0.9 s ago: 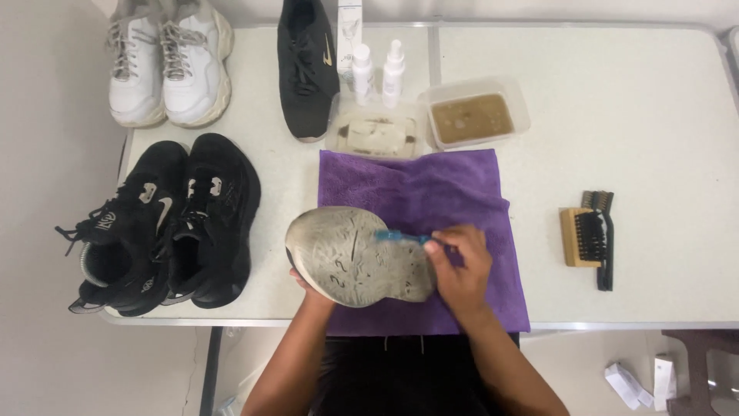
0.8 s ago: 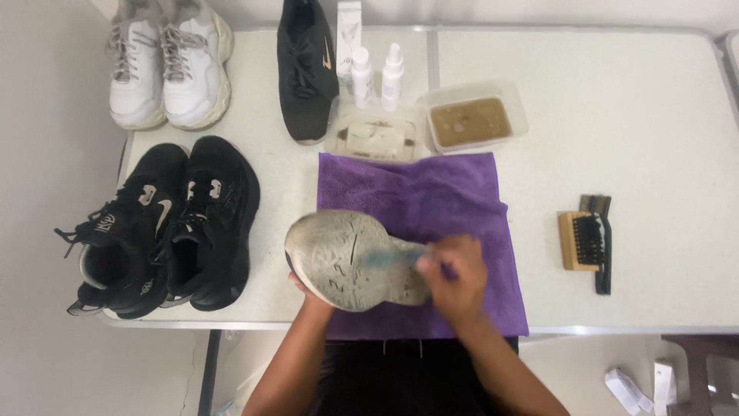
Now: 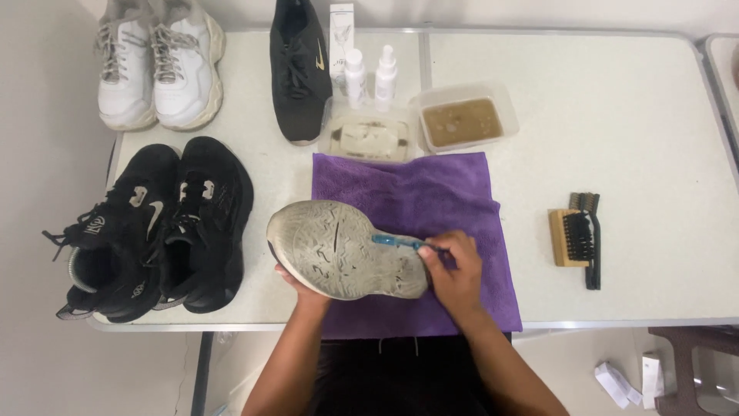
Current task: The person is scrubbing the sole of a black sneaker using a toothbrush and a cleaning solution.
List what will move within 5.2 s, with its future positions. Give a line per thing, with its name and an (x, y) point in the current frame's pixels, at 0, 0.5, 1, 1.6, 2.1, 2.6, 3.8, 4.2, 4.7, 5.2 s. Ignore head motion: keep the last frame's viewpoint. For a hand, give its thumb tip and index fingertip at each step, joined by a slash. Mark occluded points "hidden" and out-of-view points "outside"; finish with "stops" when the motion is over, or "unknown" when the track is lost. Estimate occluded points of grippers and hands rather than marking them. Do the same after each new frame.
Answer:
black sneaker with dirty white sole: (349, 252) (349, 253) (343, 247) (342, 244) (336, 237) (328, 228) (326, 245) (328, 251) (330, 252) (332, 257)
blue toothbrush: (413, 244) (429, 251) (428, 264) (449, 252) (440, 268) (435, 277) (423, 265) (431, 230) (513, 121) (500, 121)
left hand: (290, 272)/(324, 237) (288, 270)/(321, 237) (293, 263)/(325, 232) (297, 261)/(329, 231) (290, 261)/(323, 232) (286, 265)/(319, 236) (287, 254)/(316, 231) (281, 250)/(310, 228) (243, 244)/(278, 223) (248, 240)/(282, 222)
right hand: (420, 247)/(427, 248) (437, 255)/(445, 253) (437, 266)/(447, 262) (458, 257)/(465, 254) (445, 269)/(454, 268) (443, 280)/(452, 277) (432, 267)/(443, 261) (440, 232)/(452, 231) (532, 132)/(536, 131) (521, 141)/(522, 137)

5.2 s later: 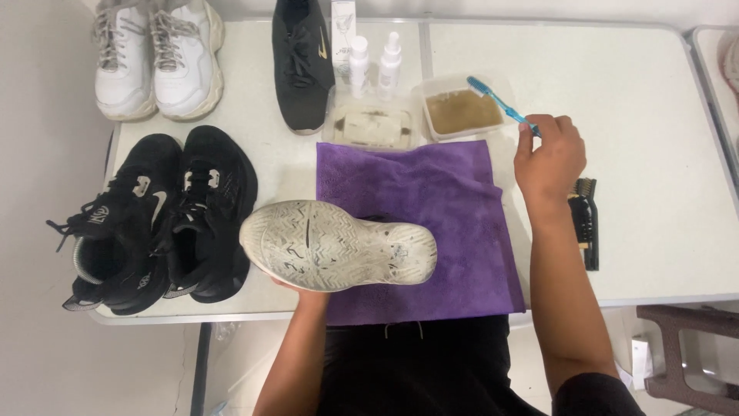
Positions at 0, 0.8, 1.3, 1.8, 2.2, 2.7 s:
black sneaker with dirty white sole: (338, 247) (333, 247) (334, 257) (350, 223) (379, 234) (393, 239)
blue toothbrush: (506, 109) (497, 139) (499, 139) (502, 137) (504, 143) (503, 158)
left hand: (256, 230)/(287, 213) (253, 214)/(285, 201) (284, 190)/(316, 182) (282, 199)/(314, 189) (317, 184)/(342, 182) (379, 198)/(367, 234)
right hand: (526, 128)/(527, 124) (510, 158)/(514, 155) (511, 154)/(512, 153) (511, 156)/(516, 156) (518, 160)/(520, 159) (513, 166)/(516, 164)

